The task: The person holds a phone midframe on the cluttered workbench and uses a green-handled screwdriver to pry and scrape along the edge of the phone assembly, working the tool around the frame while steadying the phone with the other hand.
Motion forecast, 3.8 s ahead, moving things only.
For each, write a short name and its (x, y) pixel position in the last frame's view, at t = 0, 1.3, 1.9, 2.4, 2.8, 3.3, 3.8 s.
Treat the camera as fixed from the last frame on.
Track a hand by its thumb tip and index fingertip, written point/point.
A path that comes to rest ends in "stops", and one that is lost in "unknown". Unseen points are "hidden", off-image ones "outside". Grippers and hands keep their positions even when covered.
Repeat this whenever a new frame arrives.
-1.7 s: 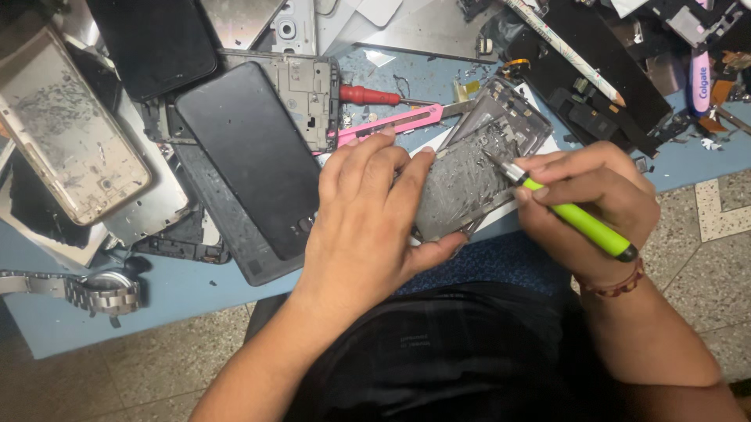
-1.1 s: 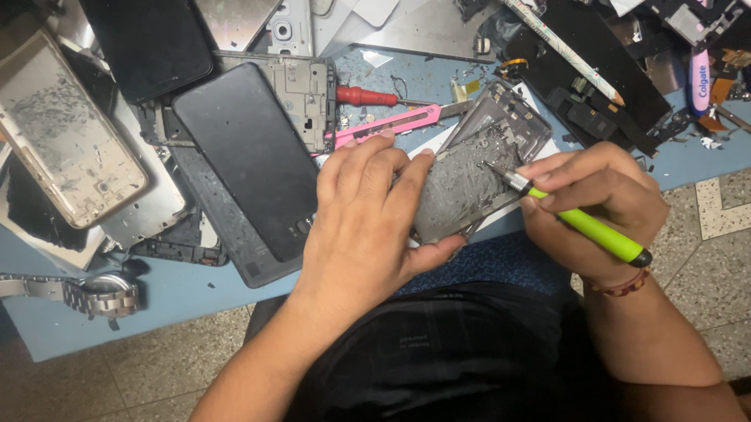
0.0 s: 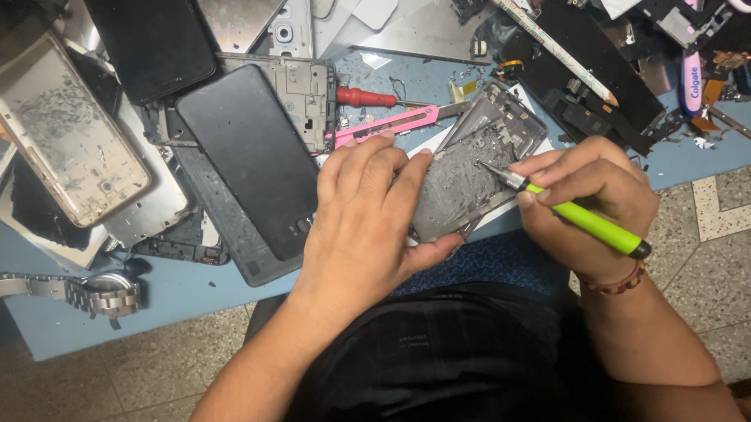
green-handled scraping tool: (573, 213) (559, 202) stops
right hand: (521, 193)/(550, 198) (511, 188)/(535, 187) stops

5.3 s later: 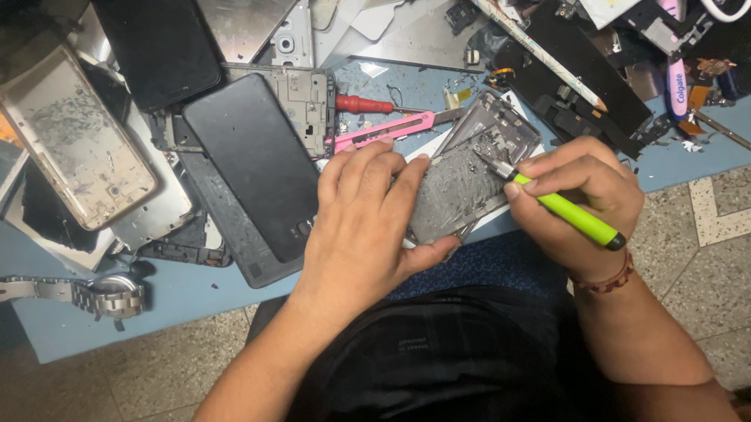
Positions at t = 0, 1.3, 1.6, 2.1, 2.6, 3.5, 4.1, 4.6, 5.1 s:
right hand: (510, 186)/(531, 187) (511, 185)/(535, 185) (513, 182)/(536, 187) (513, 185)/(536, 186) (522, 188)/(549, 192) (519, 181)/(542, 192) (516, 178)/(540, 185) (518, 181)/(544, 190) (515, 180)/(540, 183)

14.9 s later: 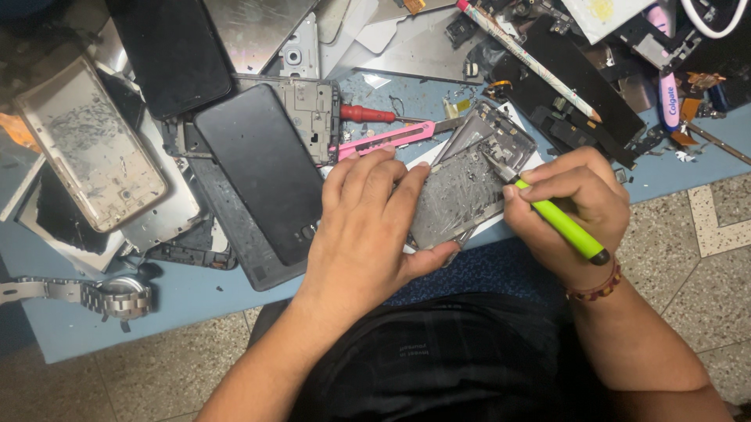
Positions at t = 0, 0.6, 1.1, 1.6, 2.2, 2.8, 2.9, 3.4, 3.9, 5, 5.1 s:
green-handled scraping tool: (549, 211) (561, 222) (555, 214) (553, 213) (555, 215) (556, 217) (555, 215) (558, 218) (555, 214) (559, 210) (554, 219)
right hand: (505, 187)/(529, 190) (518, 193)/(541, 201) (511, 190)/(535, 195) (509, 189)/(533, 194) (512, 191)/(535, 198) (511, 191)/(535, 197) (510, 191)/(534, 196) (520, 189)/(543, 196) (514, 186)/(538, 195) (528, 183)/(544, 187) (522, 183)/(525, 184)

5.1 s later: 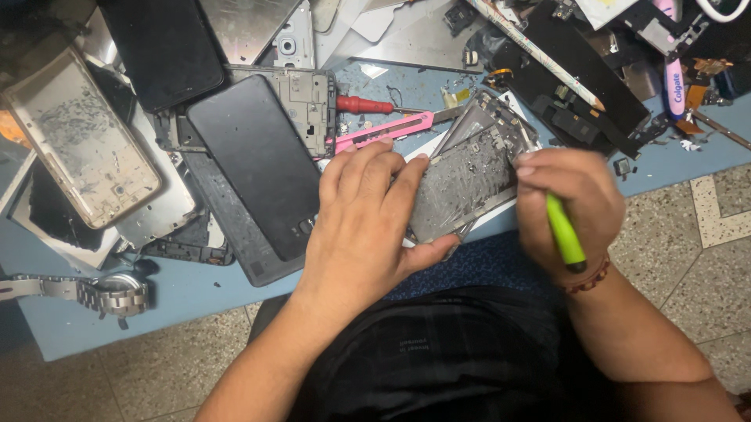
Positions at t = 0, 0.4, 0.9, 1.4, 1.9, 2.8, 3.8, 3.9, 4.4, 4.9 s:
green-handled scraping tool: (556, 211) (510, 220) (569, 217) (538, 209) (542, 199) (536, 207) (537, 206) (539, 202) (554, 214) (560, 216)
right hand: (523, 174)/(527, 175) (474, 204)/(481, 174) (563, 202)/(563, 159) (503, 184)/(528, 187) (507, 180)/(534, 181) (504, 186)/(529, 189) (503, 186)/(529, 188) (505, 183)/(531, 185) (520, 183)/(546, 189) (525, 183)/(552, 192)

